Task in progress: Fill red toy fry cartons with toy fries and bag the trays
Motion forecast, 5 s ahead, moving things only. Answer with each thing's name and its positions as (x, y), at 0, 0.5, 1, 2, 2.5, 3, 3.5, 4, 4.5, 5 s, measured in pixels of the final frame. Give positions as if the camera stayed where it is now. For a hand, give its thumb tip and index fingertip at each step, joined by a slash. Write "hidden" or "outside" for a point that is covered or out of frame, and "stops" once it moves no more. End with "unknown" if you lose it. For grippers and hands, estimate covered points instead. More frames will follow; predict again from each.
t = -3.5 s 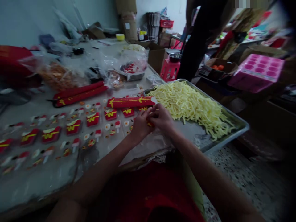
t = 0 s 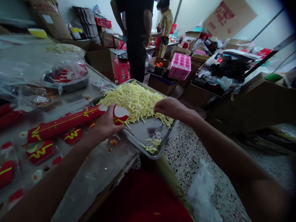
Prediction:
red toy fry carton: (120, 116) (119, 119) (117, 123) (132, 127) (149, 123) (138, 119) (129, 124) (133, 126) (142, 129) (141, 128)
bunch of yellow toy fries: hidden hidden hidden hidden (148, 113) (135, 118) (127, 124) (131, 125) hidden hidden
right hand: (154, 111)/(155, 112) (164, 118)/(162, 117) (162, 117)/(160, 117) (157, 127)/(155, 126) (150, 119)/(148, 121) (165, 128)/(162, 128) (158, 134)/(152, 135) (157, 127)/(154, 126) (159, 129)/(157, 128) (159, 131)/(158, 131)

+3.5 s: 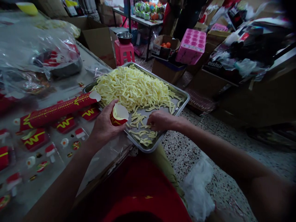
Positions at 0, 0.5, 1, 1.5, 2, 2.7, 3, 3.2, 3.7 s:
red toy fry carton: (119, 115) (125, 117) (135, 120) (135, 120) (138, 111) (112, 105) (112, 111) (112, 111) (114, 114)
bunch of yellow toy fries: (117, 115) (122, 116) hidden hidden hidden (111, 105) (111, 111) (111, 112) (113, 115)
left hand: (126, 122)/(118, 100) (130, 124)/(124, 103) (135, 128)/(135, 107) (134, 127)/(134, 106) (138, 116)/(141, 98) (122, 113)/(112, 94) (121, 117)/(111, 97) (122, 118)/(112, 98) (123, 120)/(114, 99)
right hand: (154, 127)/(148, 127) (154, 119)/(151, 117) (156, 121)/(154, 120) (156, 123)/(155, 123) unknown

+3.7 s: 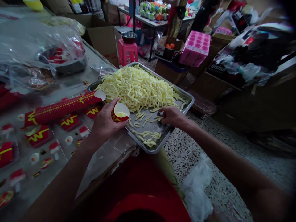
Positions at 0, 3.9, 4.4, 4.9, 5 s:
red toy fry carton: hidden hidden hidden (94, 94) (100, 92)

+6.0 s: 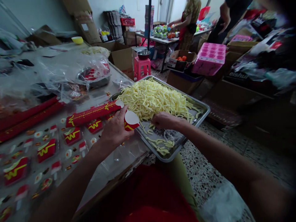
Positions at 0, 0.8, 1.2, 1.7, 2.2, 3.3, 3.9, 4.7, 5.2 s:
red toy fry carton: (131, 121) (141, 124) (145, 118) (143, 116) (123, 118) (119, 124) (140, 131) (150, 124) (156, 129)
bunch of yellow toy fries: hidden hidden (144, 111) (141, 115) (121, 119) (116, 123) (131, 123) (149, 123) (154, 128)
left hand: (131, 129)/(129, 106) (142, 130)/(142, 113) (145, 122)/(142, 107) (145, 123)/(141, 105) (130, 125)/(122, 109) (126, 131)/(118, 113) (143, 136)/(137, 122) (156, 130)/(150, 114) (159, 135)/(155, 116)
right hand: (158, 124)/(156, 127) (161, 122)/(162, 122) (147, 114)/(147, 119) (155, 119)/(151, 118) (153, 130)/(152, 129) (149, 128)/(146, 127) (141, 126)/(140, 127) (188, 114)/(187, 111) (187, 119)/(185, 113)

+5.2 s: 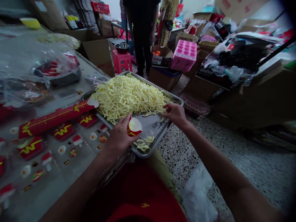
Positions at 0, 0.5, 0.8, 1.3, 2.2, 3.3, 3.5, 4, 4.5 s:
red toy fry carton: (134, 127) (132, 130) (128, 128) (108, 141) hidden hidden hidden hidden hidden
red toy fry carton: hidden hidden hidden hidden hidden hidden hidden (90, 100) (91, 120)
bunch of yellow toy fries: (132, 126) (130, 128) (126, 126) hidden hidden hidden hidden hidden hidden
left hand: (138, 132)/(132, 114) (136, 136)/(129, 117) (132, 135)/(124, 116) (110, 143)/(100, 126) unknown
right hand: (164, 114)/(163, 108) (150, 114)/(150, 110) (139, 112)/(142, 110) (102, 140)/(102, 141) outside (94, 113)/(97, 113) (86, 102)/(93, 104) (95, 101)/(98, 100) (139, 113)/(133, 108)

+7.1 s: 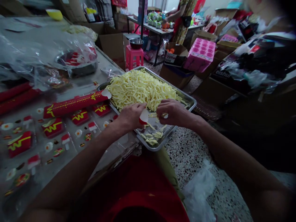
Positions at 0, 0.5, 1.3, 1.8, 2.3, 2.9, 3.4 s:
red toy fry carton: (143, 118) (137, 117) (127, 115) (147, 113) (144, 104) (152, 108) (139, 103)
bunch of yellow toy fries: (165, 115) (148, 115) (125, 114) (134, 108) (143, 103) (151, 107) (137, 103)
left hand: (142, 126)/(146, 105) (142, 107)/(141, 94) (131, 124)/(130, 103) (149, 117)/(146, 103) (150, 110)/(146, 96) (156, 116)/(153, 99) (144, 111)/(137, 92)
right hand: (161, 118)/(162, 120) (137, 102)/(135, 101) (147, 124)/(144, 123) (148, 112)/(144, 113) (150, 101)/(145, 96) (156, 105)/(156, 107) (166, 111)/(168, 110)

